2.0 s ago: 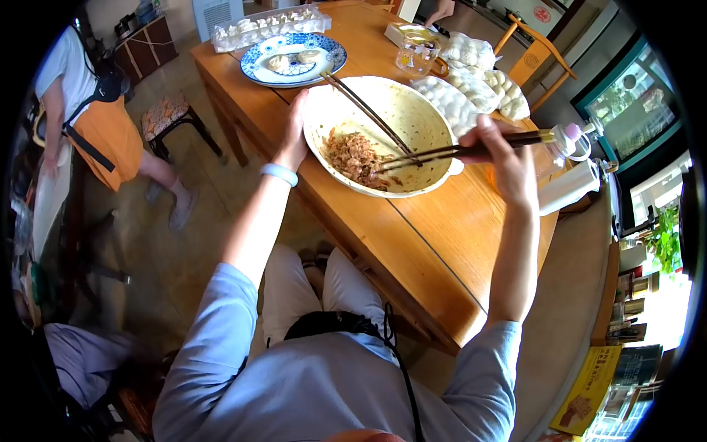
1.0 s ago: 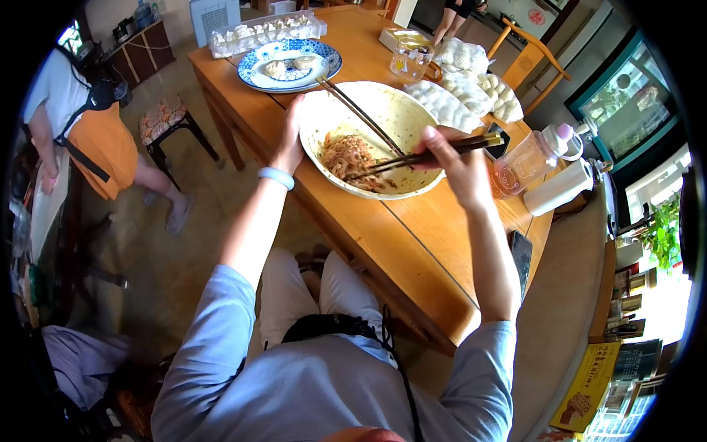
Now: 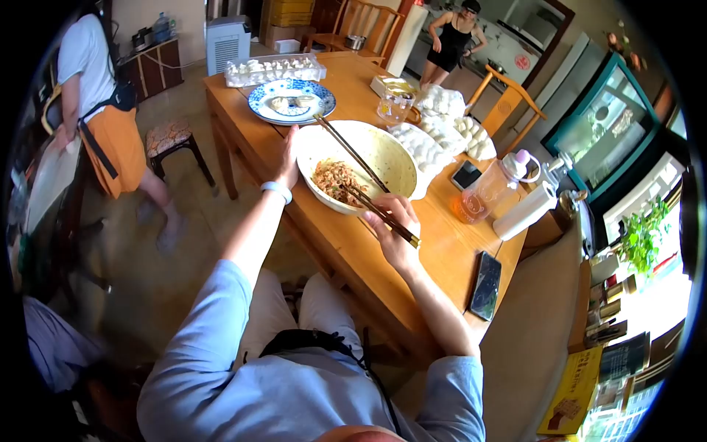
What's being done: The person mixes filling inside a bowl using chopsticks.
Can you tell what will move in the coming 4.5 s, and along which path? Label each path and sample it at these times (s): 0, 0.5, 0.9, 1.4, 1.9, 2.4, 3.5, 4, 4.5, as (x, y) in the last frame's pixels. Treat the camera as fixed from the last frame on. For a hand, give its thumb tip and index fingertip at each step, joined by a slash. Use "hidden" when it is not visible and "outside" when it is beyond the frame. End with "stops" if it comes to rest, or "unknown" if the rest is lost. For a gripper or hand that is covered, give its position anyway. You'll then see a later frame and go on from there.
pair of dark chopsticks with gold ends: (380, 214) (382, 214) (382, 214) (382, 214) (379, 213) (378, 166) (378, 155) stops
left hand: (290, 129)/(304, 127) (288, 137)/(306, 135) (293, 141)/(304, 142) (294, 127)/(303, 127) (296, 123)/(313, 128) stops
right hand: (369, 214)/(379, 202) (373, 299)/(374, 282) (377, 319)/(377, 304) (386, 291)/(386, 275) (378, 218)/(402, 190) (374, 161)/(378, 159) (379, 147)/(378, 146) (374, 145)/(372, 146) (371, 149)/(370, 150)

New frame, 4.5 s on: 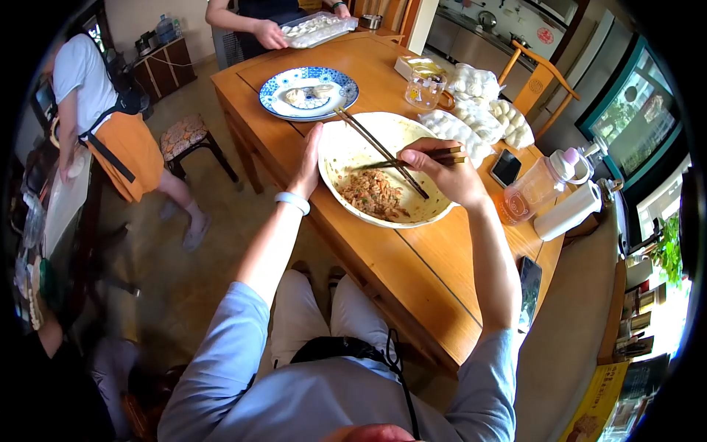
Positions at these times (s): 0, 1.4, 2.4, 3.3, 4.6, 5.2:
pair of dark chopsticks with gold ends: (410, 161) (403, 153) (465, 184) (471, 188) (414, 181) (452, 219)
right hand: (405, 155)/(404, 154) (414, 139)/(407, 143) (481, 156)/(472, 171) (482, 155)/(471, 177) (420, 168)/(413, 178) (470, 207)/(450, 203)

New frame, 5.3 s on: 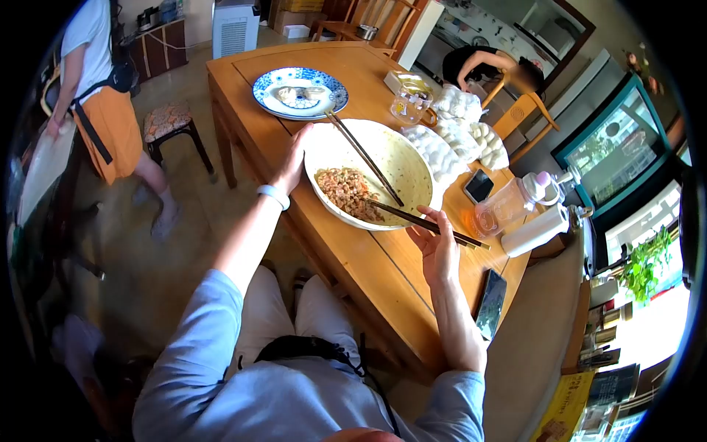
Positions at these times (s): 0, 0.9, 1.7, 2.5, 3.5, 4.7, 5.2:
large cream mixing bowl: (369, 175) (357, 157) stops
pair of dark chopsticks with gold ends: (428, 223) (415, 200) (409, 197) (390, 159) (409, 168) (392, 156) (422, 173)
right hand: (444, 213)/(425, 209) (406, 209)/(422, 194) (434, 188)/(418, 189) (402, 144)/(393, 154) (427, 147)/(420, 161) (412, 141)/(402, 150) (438, 153)/(431, 163)

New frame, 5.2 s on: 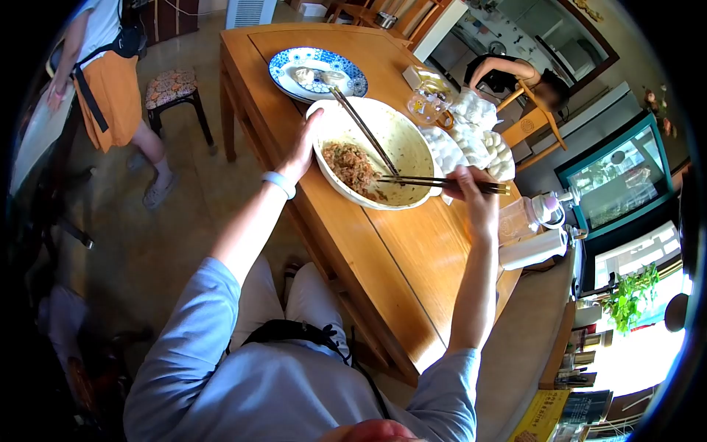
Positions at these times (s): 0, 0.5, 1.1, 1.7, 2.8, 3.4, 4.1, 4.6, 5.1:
pair of dark chopsticks with gold ends: (442, 183) (426, 177) (413, 160) (417, 169) (436, 187) (417, 179) (423, 160) (425, 178) (412, 180)
right hand: (462, 166)/(452, 174) (439, 160)/(429, 170) (429, 149)/(417, 157) (431, 158)/(419, 165) (456, 170)/(444, 181) (431, 167)/(421, 175) (432, 148)/(428, 153) (434, 165)/(428, 169) (420, 175)/(413, 171)

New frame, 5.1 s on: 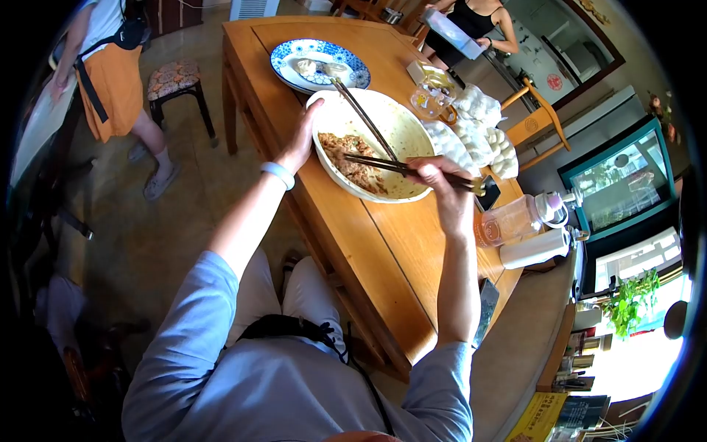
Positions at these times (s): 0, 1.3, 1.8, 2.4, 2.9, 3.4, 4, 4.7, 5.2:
pair of dark chopsticks with gold ends: (413, 171) (406, 194) (415, 186) (423, 179) (431, 174) (408, 150) (407, 154) (409, 152) (447, 185)
right hand: (422, 167)/(414, 163) (430, 193)/(425, 198) unknown

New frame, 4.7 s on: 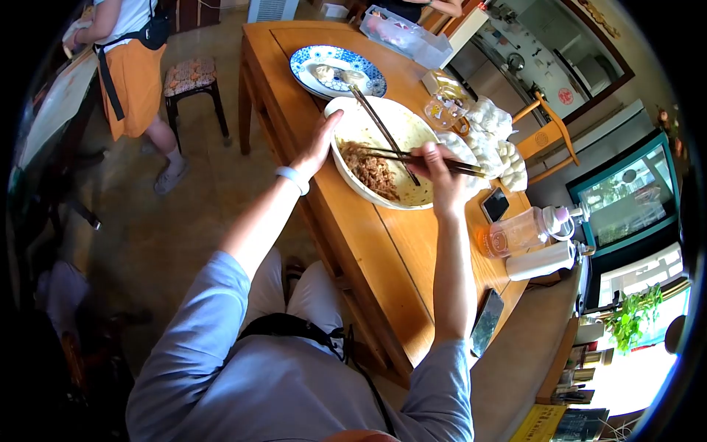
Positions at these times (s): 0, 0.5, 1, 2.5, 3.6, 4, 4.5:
pair of dark chopsticks with gold ends: (423, 160) (458, 194) (420, 171) (438, 173) (419, 163) (455, 186) (449, 197)
right hand: (433, 145)/(420, 153) (474, 173)/(463, 184) (428, 154)/(417, 163) (452, 151)/(440, 165) (426, 148)/(413, 157) (457, 176)/(449, 176) (445, 200)/(441, 189)

